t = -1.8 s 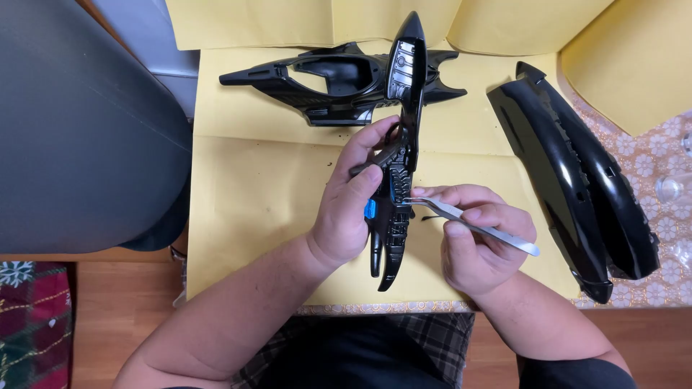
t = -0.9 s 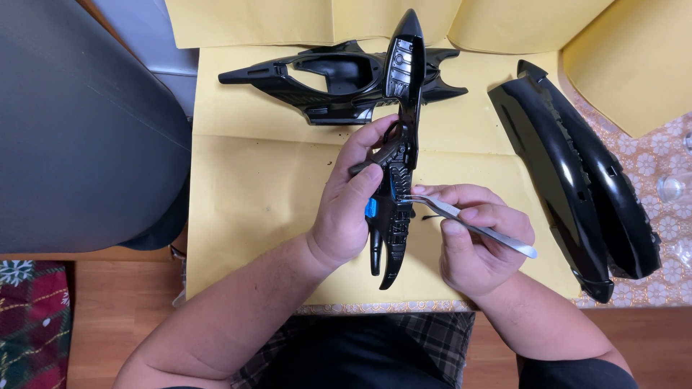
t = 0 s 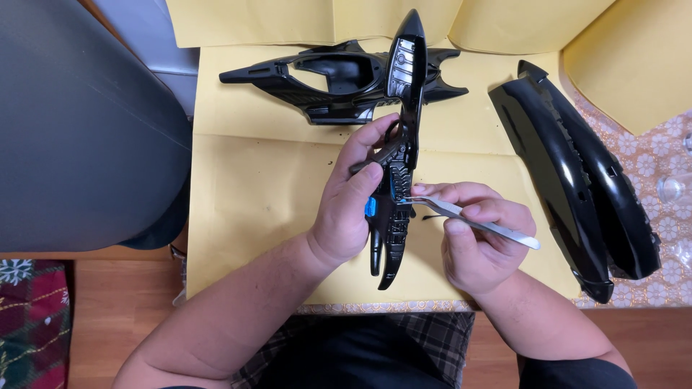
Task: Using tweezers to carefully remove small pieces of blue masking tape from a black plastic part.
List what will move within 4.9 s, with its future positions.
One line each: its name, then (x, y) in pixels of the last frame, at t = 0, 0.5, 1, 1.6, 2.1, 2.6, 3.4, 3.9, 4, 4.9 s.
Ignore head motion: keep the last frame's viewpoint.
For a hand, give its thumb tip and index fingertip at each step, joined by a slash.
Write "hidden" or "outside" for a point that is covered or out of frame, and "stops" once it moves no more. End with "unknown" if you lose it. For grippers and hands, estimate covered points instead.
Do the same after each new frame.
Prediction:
left hand: (375, 160)/(391, 118) (377, 163)/(391, 119) (377, 163)/(391, 118) (377, 162)/(391, 119) (377, 164)/(391, 119) (377, 164)/(391, 119) (377, 163)/(392, 118) (376, 163)/(391, 118) (377, 162)/(391, 117) (383, 175)/(395, 120)

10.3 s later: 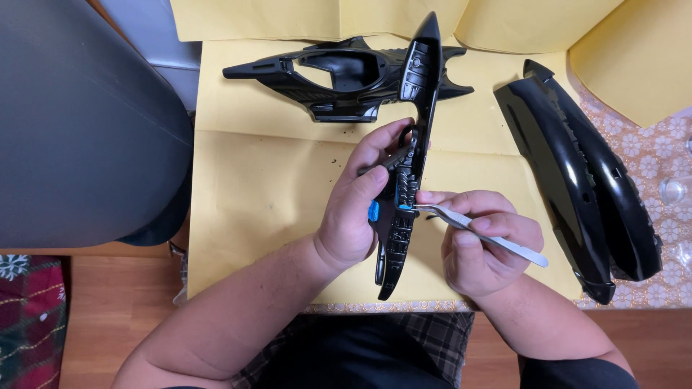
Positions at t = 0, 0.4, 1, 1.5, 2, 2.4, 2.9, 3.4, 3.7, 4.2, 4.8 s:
black plastic gun-shaped part with blue tape: (409, 164) (409, 164) (410, 164) (409, 163) (407, 162) (406, 161) (416, 162) (399, 163) (394, 167) (401, 167) (402, 165)
curved metal tweezers: (481, 231) (480, 228) (481, 227) (480, 226) (480, 223) (477, 220) (561, 197) (456, 178) (438, 185) (432, 183) (423, 181)
left hand: (383, 167)/(402, 126) (382, 167)/(402, 126) (382, 166)/(403, 125) (382, 166)/(402, 125) (382, 164)/(403, 123) (383, 162)/(401, 121) (395, 165)/(411, 115) (382, 158)/(413, 125) (379, 157)/(412, 132) (386, 160)/(408, 135) (394, 164)/(401, 134)
right hand: (462, 232)/(480, 229) (464, 230)/(483, 225) (466, 228)/(484, 225) (462, 229)/(481, 223) (460, 222)/(478, 219) (460, 220)/(478, 216) (540, 195)/(552, 180) (443, 185)/(467, 188) (439, 186)/(449, 185) (403, 200)/(402, 195) (405, 195)/(407, 197)

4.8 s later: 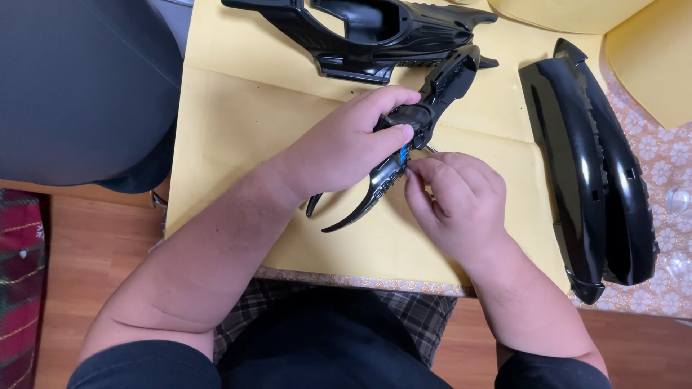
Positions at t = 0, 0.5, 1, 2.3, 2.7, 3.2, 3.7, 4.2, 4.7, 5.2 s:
left hand: (406, 128)/(417, 97) (408, 133)/(420, 103) (409, 134)/(424, 105) (405, 140)/(417, 105) (407, 142)/(418, 109) (409, 138)/(421, 108) (407, 139)/(415, 107) (408, 146)/(419, 114) (409, 139)/(420, 109) (408, 148)/(422, 116)
right hand: (412, 165)/(414, 168) (415, 170)/(419, 175) (416, 172)/(418, 176) (412, 171)/(415, 175) (413, 173)/(415, 180) (416, 172)/(416, 181) (414, 171)/(418, 178) (414, 174)/(419, 176) (417, 173)/(417, 181) (418, 177)/(421, 183)

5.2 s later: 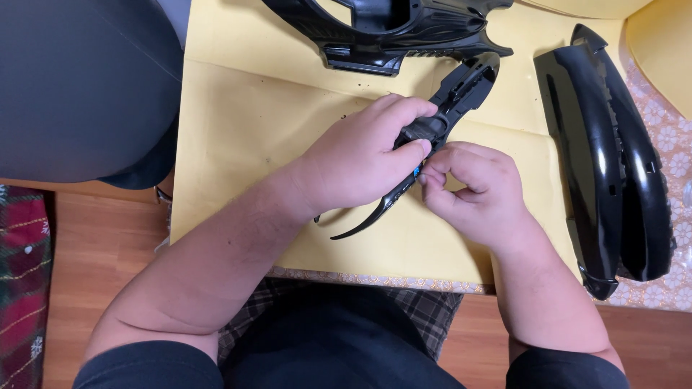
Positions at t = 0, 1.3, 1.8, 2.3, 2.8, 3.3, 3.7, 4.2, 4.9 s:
black plastic gun-shaped part with blue tape: (432, 137) (437, 133) (433, 132) (438, 133) (438, 132) (419, 113) (425, 108) (448, 117) (418, 71)
left hand: (418, 144)/(432, 110) (418, 125)/(444, 93) (424, 118)/(447, 97) (415, 126)/(438, 95) (423, 123)/(444, 90) (407, 97)/(426, 68) (414, 86)/(439, 66) (438, 189)/(438, 59) (441, 166)/(414, 22)
right hand: (428, 173)/(431, 180) (483, 168)/(466, 182) (470, 176)/(462, 192) (422, 168)/(431, 175) (419, 165)/(428, 172) (449, 157)/(441, 155) (424, 183)/(431, 169) (434, 167)/(443, 164) (536, 126)/(510, 135)

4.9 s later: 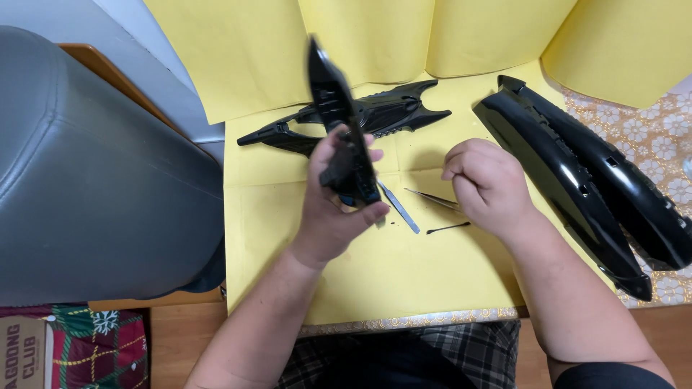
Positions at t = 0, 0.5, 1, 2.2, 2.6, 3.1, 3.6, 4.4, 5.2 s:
black plastic gun-shaped part with blue tape: (353, 157) (347, 156) (354, 159) (381, 170) stops
curved metal tweezers: (439, 201) (431, 196) (471, 158) (468, 195) (467, 198) (466, 193) (475, 194) (472, 202) (467, 197)
left hand: (390, 211)/(342, 130) (386, 206)/(330, 141) (391, 205)/(341, 136) (413, 220)/(383, 162) (415, 220)/(384, 170) (413, 222)/(384, 167) (413, 218)/(355, 152) (411, 220)/(353, 158) (412, 224)/(358, 157)
right hand: (462, 163)/(446, 174) (434, 199)/(433, 190) (466, 159)/(467, 158) (448, 202)/(455, 184) (444, 204)/(448, 188) (445, 199)/(450, 184) (456, 203)/(461, 183) (449, 208)/(454, 195) (444, 205)/(449, 193)

